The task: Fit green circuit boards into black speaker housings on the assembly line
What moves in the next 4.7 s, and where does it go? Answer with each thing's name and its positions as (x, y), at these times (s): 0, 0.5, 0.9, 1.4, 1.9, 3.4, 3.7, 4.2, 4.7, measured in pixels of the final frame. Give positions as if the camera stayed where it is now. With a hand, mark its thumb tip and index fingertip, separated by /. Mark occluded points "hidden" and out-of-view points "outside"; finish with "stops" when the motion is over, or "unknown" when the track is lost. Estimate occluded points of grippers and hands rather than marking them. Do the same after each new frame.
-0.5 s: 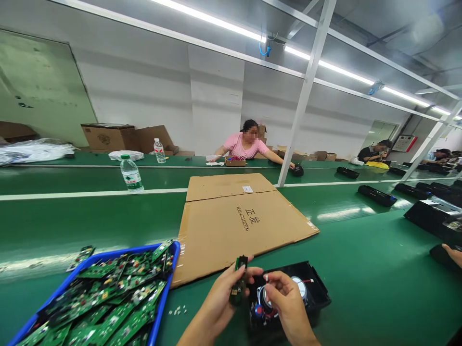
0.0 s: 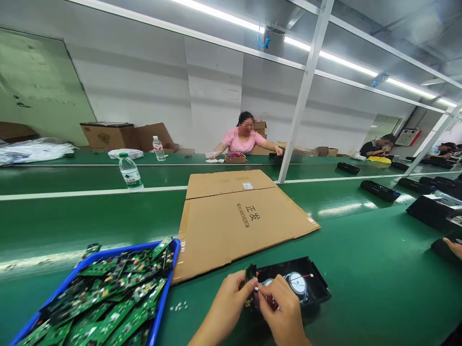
green circuit board: (251, 284) (251, 286) (252, 287) (255, 283) (252, 285) (250, 285) (238, 296) (231, 303) (252, 279)
black speaker housing: (290, 292) (290, 292) (290, 292) (290, 292) (290, 292) (288, 291) (284, 293) (283, 304) (284, 301)
left hand: (263, 279)/(258, 290) (257, 293)/(261, 292) (253, 292)/(266, 282) (254, 289)/(266, 286) (251, 289)/(255, 301) (248, 292)/(256, 289) (235, 290)/(239, 273) (226, 307)/(234, 304) (259, 279)/(247, 270)
right hand: (258, 287)/(254, 295) (256, 290)/(249, 295) (261, 288)/(255, 297) (259, 290)/(253, 299) (258, 294)/(250, 292) (275, 312)/(275, 280) (289, 304)/(298, 313) (266, 298)/(260, 309) (268, 280)/(266, 286)

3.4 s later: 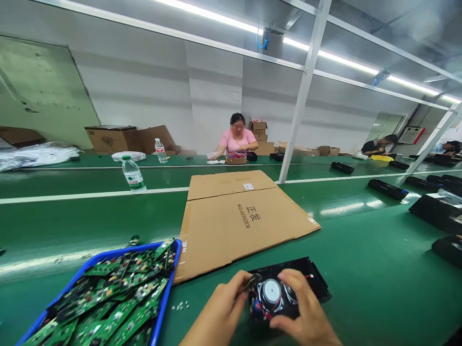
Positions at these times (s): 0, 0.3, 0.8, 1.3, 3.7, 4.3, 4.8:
green circuit board: (249, 284) (237, 295) (231, 302) (252, 279) (257, 286) stops
black speaker housing: (287, 291) (283, 292) (282, 304) stops
left hand: (247, 291)/(255, 289) (234, 290)/(239, 273) (226, 307)/(234, 303) (258, 279)/(246, 270) (260, 287)/(260, 278) (264, 282)/(258, 277) (263, 289)/(264, 281)
right hand: (273, 312)/(274, 279) (288, 304)/(298, 313) (266, 298)/(260, 309) (268, 280)/(266, 286) (299, 298)/(289, 288) (274, 293)/(269, 302) (273, 292)/(269, 303)

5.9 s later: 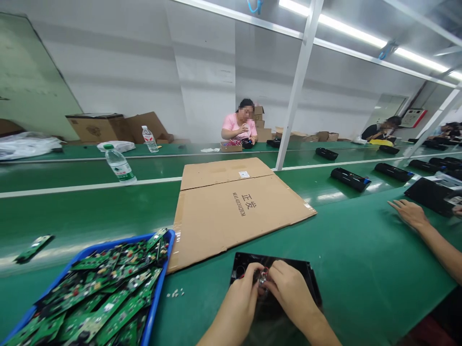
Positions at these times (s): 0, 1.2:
right hand: (270, 278)/(268, 283) (287, 311)/(272, 263)

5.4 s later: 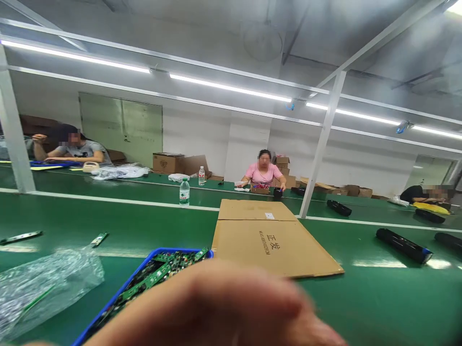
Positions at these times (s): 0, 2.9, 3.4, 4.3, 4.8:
green circuit board: hidden (158, 278) (158, 278) (156, 280) (227, 296)
black speaker housing: hidden (292, 343) (288, 335) stops

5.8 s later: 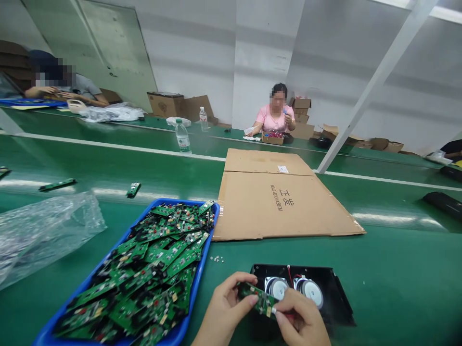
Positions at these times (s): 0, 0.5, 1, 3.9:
green circuit board: (258, 300) (255, 298) (257, 307) (244, 283)
black speaker housing: (300, 298) (300, 298) (300, 298) (288, 290)
left hand: (259, 296)/(254, 283) (259, 298)/(257, 296) (256, 304)/(266, 305) (245, 287)/(246, 296)
right hand: (275, 311)/(273, 320) (276, 309)/(267, 312) (271, 307)/(266, 307) (290, 284)/(281, 289)

